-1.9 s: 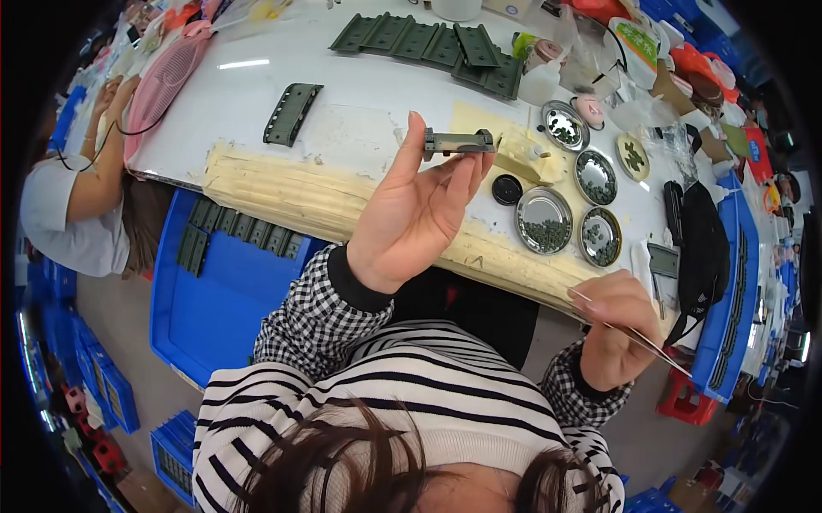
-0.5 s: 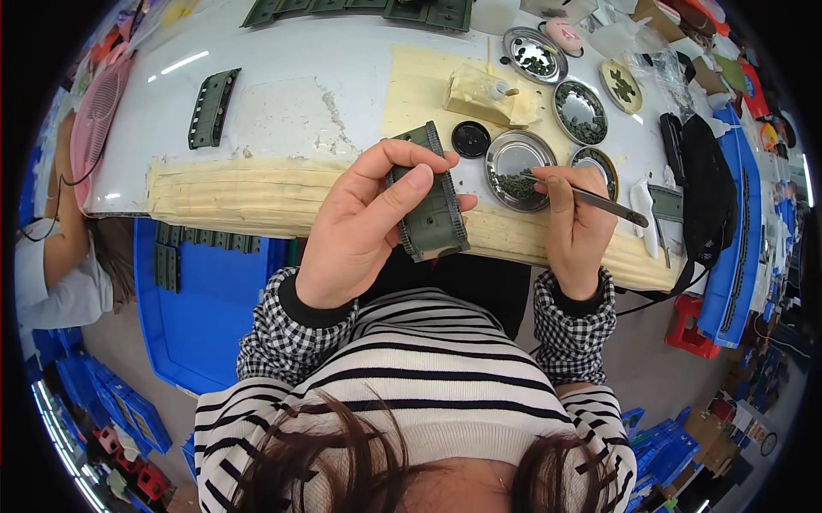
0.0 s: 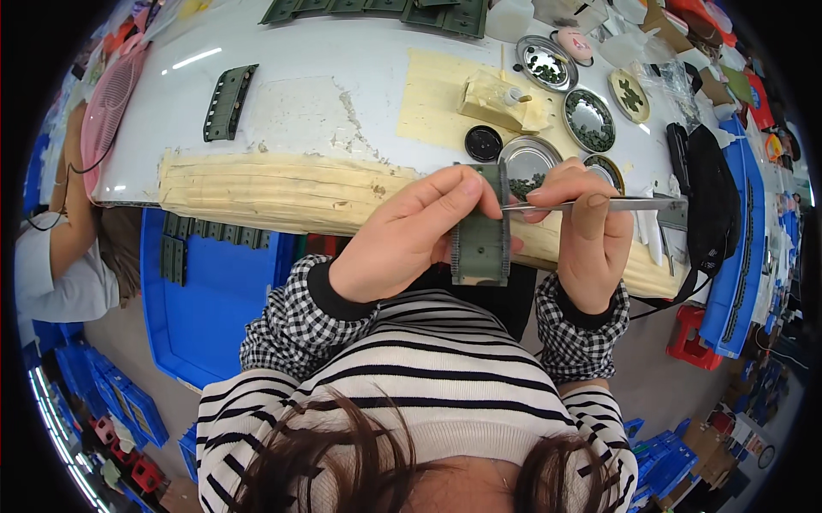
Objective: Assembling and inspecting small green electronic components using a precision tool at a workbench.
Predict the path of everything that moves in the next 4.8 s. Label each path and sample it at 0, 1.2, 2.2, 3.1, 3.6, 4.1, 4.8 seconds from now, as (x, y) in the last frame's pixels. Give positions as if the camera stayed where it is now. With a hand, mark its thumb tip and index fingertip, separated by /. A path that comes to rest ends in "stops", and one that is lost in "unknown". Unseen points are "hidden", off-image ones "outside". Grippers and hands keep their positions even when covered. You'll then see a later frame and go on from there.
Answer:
green model tank chassis: (480, 226) (470, 221) (408, 173) (417, 160) stops
metal tweezers: (597, 204) (552, 299) (565, 166) (550, 258) (538, 257) (527, 267) (531, 276)
left hand: (464, 173)/(489, 210) (460, 177)/(475, 208) (405, 166)/(402, 107) (402, 149)/(405, 101) (402, 150)/(402, 103) (404, 149)/(401, 100) (407, 154)/(403, 102)
right hand: (588, 195)/(534, 194) (483, 259)/(484, 220) (529, 144)/(515, 141) (490, 234)/(476, 212) (472, 231)/(463, 206) (458, 238)/(456, 211) (459, 243)/(459, 213)

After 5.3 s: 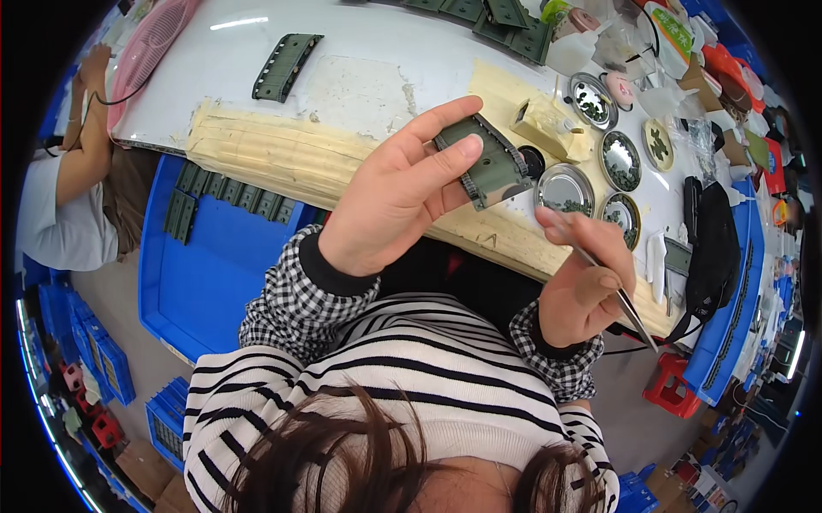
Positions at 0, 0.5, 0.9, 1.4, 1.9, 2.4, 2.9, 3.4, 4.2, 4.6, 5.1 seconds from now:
green model tank chassis: (483, 160) (481, 215) (498, 210) (496, 259) (477, 210) (472, 203) (474, 205) (482, 214) (496, 216) (498, 218) (502, 219)
metal tweezers: (604, 276) (543, 250) (565, 253) (570, 279) (641, 178) (618, 158) (609, 251) (566, 282) (564, 260) (556, 266) (538, 281)
left hand: (467, 135)/(485, 108) (449, 149)/(490, 194) (459, 169)/(478, 236) (469, 283)/(504, 148) (484, 262)/(498, 198) (486, 215)/(493, 169) (495, 217)/(509, 184) (493, 203)/(493, 227) (490, 228)/(486, 130) (494, 235)/(494, 139) (494, 234)/(502, 139)
right hand: (570, 255)/(566, 217) (490, 236)/(508, 190) (511, 216)/(522, 188) (497, 272)/(512, 224) (638, 171)/(639, 167) (616, 161)/(627, 157) (556, 221)/(556, 204) (516, 233)/(517, 210) (542, 199)/(553, 184) (548, 211)/(553, 189) (545, 222)/(545, 195)

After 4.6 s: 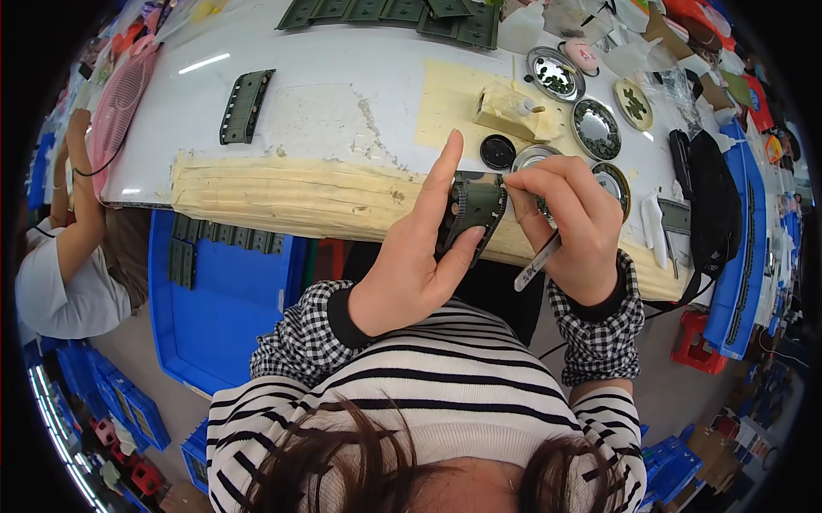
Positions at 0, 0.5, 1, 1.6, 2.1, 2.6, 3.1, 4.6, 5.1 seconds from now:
green model tank chassis: (473, 217) (476, 217) (478, 224) (485, 230) (485, 229) (486, 228) (488, 232) (476, 226) (471, 224)
metal tweezers: (542, 254) (525, 273) (552, 268) (561, 264) (561, 276) (568, 280) (570, 278) (623, 204) (622, 206)
left hand: (473, 234)/(452, 137) (473, 233)/(458, 137) (479, 241)/(465, 147) (482, 249)/(482, 151) (490, 246)/(477, 148) (488, 249)/(479, 148) (490, 252)/(482, 150) (483, 236)/(470, 144) (476, 236)/(465, 148)
right hand: (525, 199)/(523, 176) (524, 210)/(516, 183) (529, 209)/(525, 187) (535, 209)/(538, 191) (541, 214)/(539, 188) (540, 212)/(540, 192) (540, 210)/(541, 190) (618, 205)/(618, 192) (618, 201)/(618, 184)

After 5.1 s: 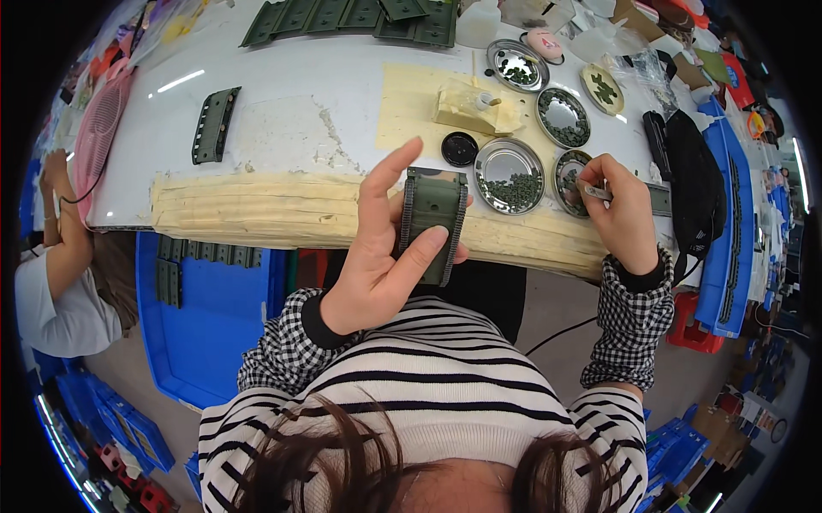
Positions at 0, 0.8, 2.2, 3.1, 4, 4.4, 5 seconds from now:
green model tank chassis: (432, 224) (420, 214) (432, 219) (442, 215) (406, 211) (409, 209) (394, 192)
metal tweezers: (595, 192) (481, 306) (484, 278) (470, 294) (568, 226) (502, 262) (583, 162)
left hand: (438, 236)/(420, 149) (431, 218)/(442, 223) (427, 244)/(424, 153) (432, 246)/(431, 156) (408, 199)/(412, 145) (416, 212)/(410, 152) (385, 161)/(405, 124)
right hand: (591, 188)/(589, 171) (470, 239)/(451, 210) (462, 217)/(453, 186) (462, 227)/(453, 191) (503, 179)/(512, 142) (454, 204)/(451, 172) (527, 123)/(533, 96)

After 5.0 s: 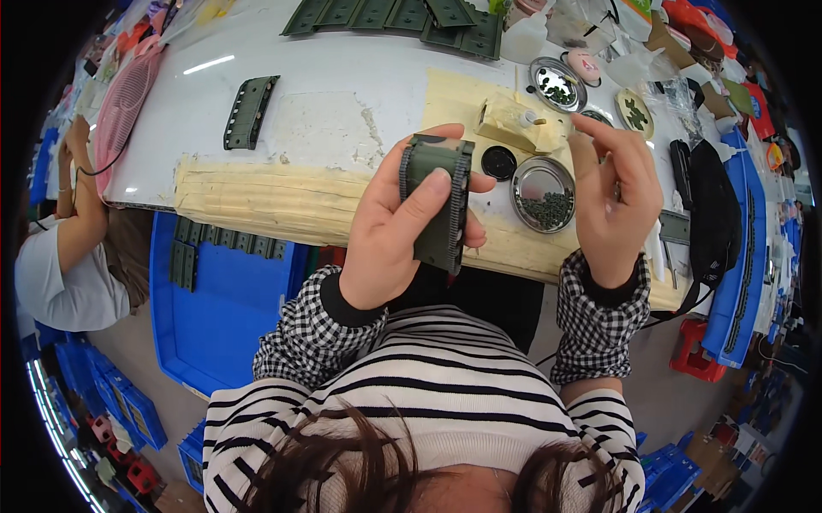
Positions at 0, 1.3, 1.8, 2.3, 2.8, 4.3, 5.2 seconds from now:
green model tank chassis: (437, 200) (445, 233) (445, 206) (456, 230) (452, 228) (443, 221) (460, 208)
metal tweezers: (618, 190) (598, 199) (566, 149) (594, 225) (587, 218) (538, 255) (582, 266)
thin glue applicator stick: (538, 122) (519, 155) (540, 118) (516, 169) (509, 172) (536, 110) (536, 110)
left hand: (434, 169)/(451, 133) (433, 185)/(484, 169) (421, 167)/(456, 134) (471, 241)/(488, 179) (467, 240)/(484, 179) (464, 232)/(480, 160) (426, 212)/(481, 165)
right hand: (569, 146)/(577, 121) (552, 143)/(536, 133) (559, 112)/(559, 108) (547, 168)/(536, 156) (534, 161)/(525, 153) (490, 203)/(487, 185) (514, 229)/(542, 188)

